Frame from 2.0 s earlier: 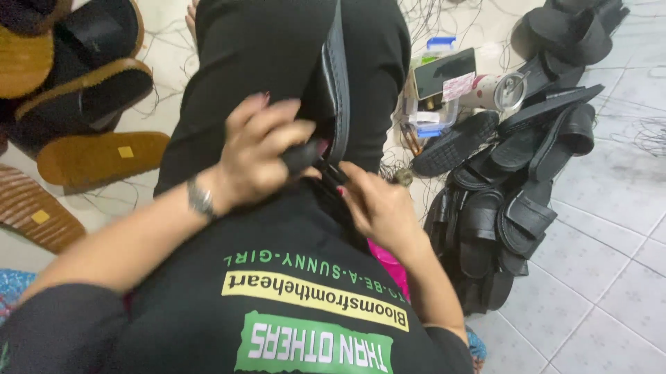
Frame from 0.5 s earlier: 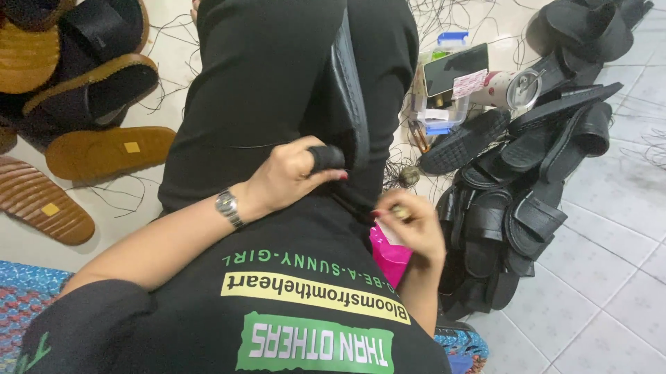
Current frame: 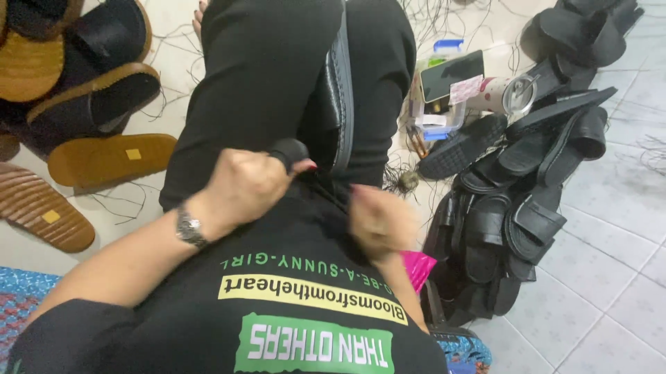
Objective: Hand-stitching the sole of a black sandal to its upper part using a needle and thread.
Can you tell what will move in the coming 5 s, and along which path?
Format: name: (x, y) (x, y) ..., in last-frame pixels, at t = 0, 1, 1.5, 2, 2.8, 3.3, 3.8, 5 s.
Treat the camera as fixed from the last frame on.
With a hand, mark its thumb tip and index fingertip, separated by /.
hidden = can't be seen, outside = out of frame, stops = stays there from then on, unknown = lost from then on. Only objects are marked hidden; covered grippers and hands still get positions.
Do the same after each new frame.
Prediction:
wooden-handled stitching awl: (383, 216) (363, 186) (375, 194) (378, 189) (358, 181) (354, 187) (366, 189) (406, 235)
black sewing thread: (328, 189) (332, 156) (282, 150) (333, 165) (325, 175) (320, 182) (338, 180) (356, 195)
left hand: (305, 161)/(269, 171) (324, 131)/(322, 144) (97, 39)/(83, 51) (330, 171)/(317, 149) (327, 163)/(323, 142) (312, 197)/(299, 189) (325, 194)/(318, 188) (316, 197)/(330, 172)
right hand: (381, 185)/(401, 193) (337, 174)/(336, 181) (375, 204)/(362, 171) (376, 202)/(356, 162) (355, 188)/(349, 165) (353, 197)/(350, 176) (370, 202)/(359, 183) (403, 256)/(393, 207)

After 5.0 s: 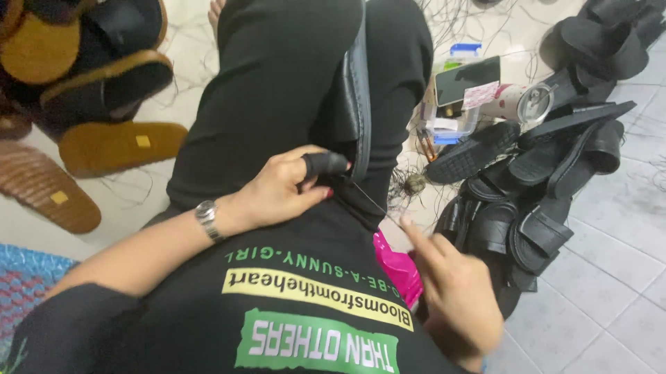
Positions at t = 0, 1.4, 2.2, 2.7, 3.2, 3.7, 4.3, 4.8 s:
black slide sandal: (357, 91) (378, 80) (378, 80) (378, 80) (378, 80) (370, 77) stops
wooden-handled stitching awl: (414, 241) (513, 239) (387, 193) (379, 181) (385, 193) (389, 192) (379, 188) (366, 177)
black sewing thread: (366, 197) (288, 125) (343, 174) (348, 146) (306, 152) (343, 164) (338, 166) (341, 172)
left hand: (325, 197)/(341, 173) (206, 85)/(191, 95) (333, 173)/(292, 188) (339, 120)/(321, 136) (149, 37)/(124, 41) (342, 171)/(353, 119) (340, 172)/(328, 136) (342, 163)/(328, 137)
right hand: (410, 261)/(403, 212) (515, 221)/(528, 213) (358, 176)/(358, 167) (352, 164)/(351, 172) (385, 207)/(373, 173) (388, 209)/(369, 165) (372, 201)/(362, 169) (367, 187)/(359, 165)

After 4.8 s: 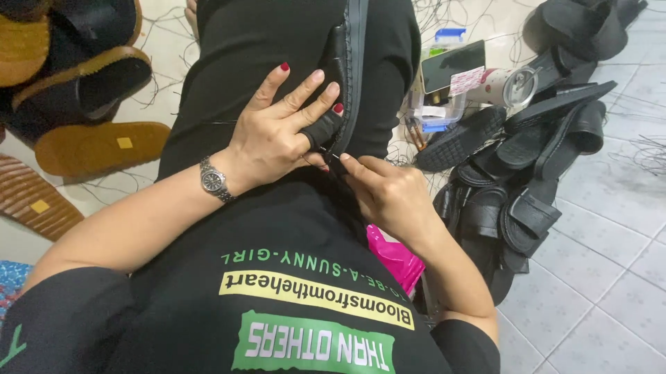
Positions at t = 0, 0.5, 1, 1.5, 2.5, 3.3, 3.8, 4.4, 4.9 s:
wooden-handled stitching awl: (354, 168) (353, 182) (390, 227) (386, 212) (540, 205) (356, 176) (371, 183) (370, 176) (362, 175)
black sewing thread: (329, 165) (333, 172) (349, 197) (341, 193) (248, 116) (322, 151) (246, 125) (326, 157) hidden
left hand: (330, 156)/(314, 130) (308, 185)/(325, 177) (320, 187)/(330, 171) (322, 175)/(324, 156) (170, 76)/(137, 90) (311, 124)/(303, 142) (120, 56)/(113, 77) (324, 164)/(315, 135) (322, 166)/(312, 140)
right hand: (356, 179)/(346, 157) (356, 188)/(352, 174) (398, 240)/(373, 197) (351, 204)/(356, 202) (535, 185)/(546, 185) (329, 163)/(330, 173) (365, 201)/(353, 167) (365, 186)/(347, 151) (364, 184)/(350, 157)

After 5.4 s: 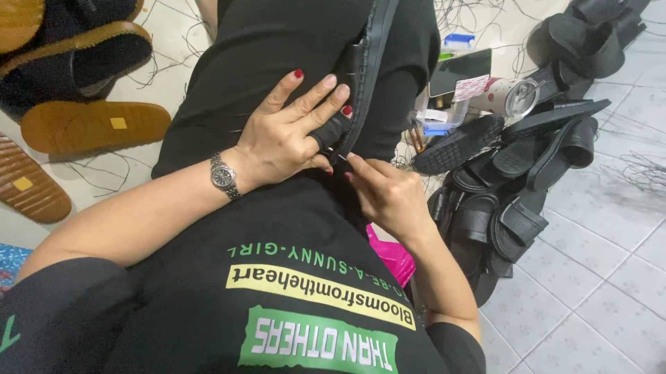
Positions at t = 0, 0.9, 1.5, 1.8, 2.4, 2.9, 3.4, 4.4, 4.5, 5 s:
wooden-handled stitching awl: (358, 167) (388, 212) (400, 209) (397, 202) (437, 217) (374, 197) (384, 168) (406, 136) (391, 133) (398, 221)
black sewing thread: hidden (348, 178) (351, 185) (355, 178) (306, 141) (333, 171) (335, 144) hidden hidden (289, 136)
left hand: (335, 161)/(321, 137) (321, 186)/(328, 168) (328, 170)/(332, 154) (334, 167)/(336, 159) (265, 120)/(236, 144) (321, 177)/(285, 188) (323, 125)/(314, 131) (349, 180)/(345, 149) (335, 168)/(341, 142) (224, 98)/(239, 71)
right hand: (355, 178)/(351, 158) (400, 230)/(377, 195) (364, 197)/(369, 195) (371, 195)/(380, 208) (437, 201)/(424, 184) (346, 185)/(347, 178) (355, 155)/(360, 144) (369, 138)/(384, 96) (359, 133)/(380, 95) (382, 227)/(362, 206)

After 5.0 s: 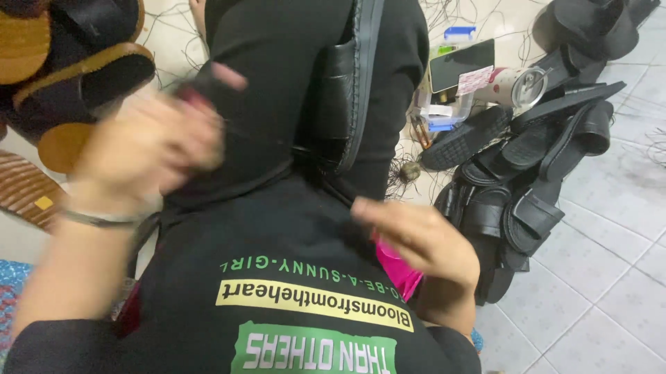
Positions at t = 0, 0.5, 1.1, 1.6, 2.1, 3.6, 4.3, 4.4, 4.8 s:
black slide sandal: (352, 73) (351, 64) (351, 53) (371, 73) (371, 73) (363, 71) (341, 55) (341, 55) (321, 47)
wooden-handled stitching awl: (390, 223) (385, 179) (360, 167) (354, 189) (384, 186) (398, 172) (474, 243) (448, 218) (341, 172)
black sewing thread: (276, 142) hidden hidden (324, 177) (342, 166) (359, 161) (267, 138) (298, 132) hidden
left hand: (208, 109)/(222, 82) (323, 174)/(337, 103) (330, 163)/(321, 129) (307, 203)/(317, 191) (324, 180)/(325, 168) (338, 161)/(313, 160) (197, 137)/(184, 139) (89, 95)/(49, 104) (307, 146)/(266, 150)
right hand: (375, 230)/(353, 209) (387, 189)/(360, 152) (365, 178)/(353, 156) (350, 194)/(348, 180) (388, 193)/(366, 169) (373, 171)/(376, 175) (455, 240)/(457, 224) (437, 225)/(445, 199) (340, 186)/(335, 154)

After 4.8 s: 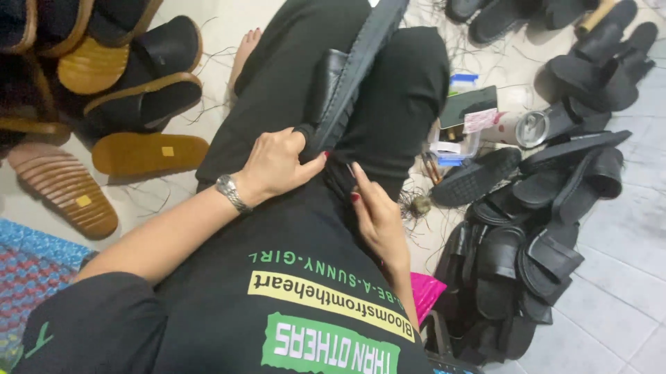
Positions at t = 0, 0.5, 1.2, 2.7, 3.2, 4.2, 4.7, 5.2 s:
black slide sandal: (349, 78) (345, 105) (353, 105) (356, 102) (351, 103) (352, 101) (355, 114) (353, 101)
wooden-handled stitching awl: (359, 185) (334, 177) (328, 161) (337, 170) (342, 187) (349, 180) (404, 204) (377, 194)
black sewing thread: hidden hidden hidden (316, 147) (322, 154) (333, 167) (384, 192) (299, 135)
left hand: (329, 161)/(292, 163) (317, 167)/(285, 168) (322, 172)/(299, 173) (300, 162)/(304, 151) (313, 171)/(296, 157) (324, 169)/(302, 106) (338, 184)/(322, 164) (286, 118)/(280, 115)
right hand: (357, 199)/(354, 168) (333, 184)/(318, 157) (330, 170)/(319, 135) (330, 172)/(334, 158) (344, 199)/(336, 166) (350, 188)/(345, 178) (390, 202)/(408, 176) (377, 202)/(370, 184)

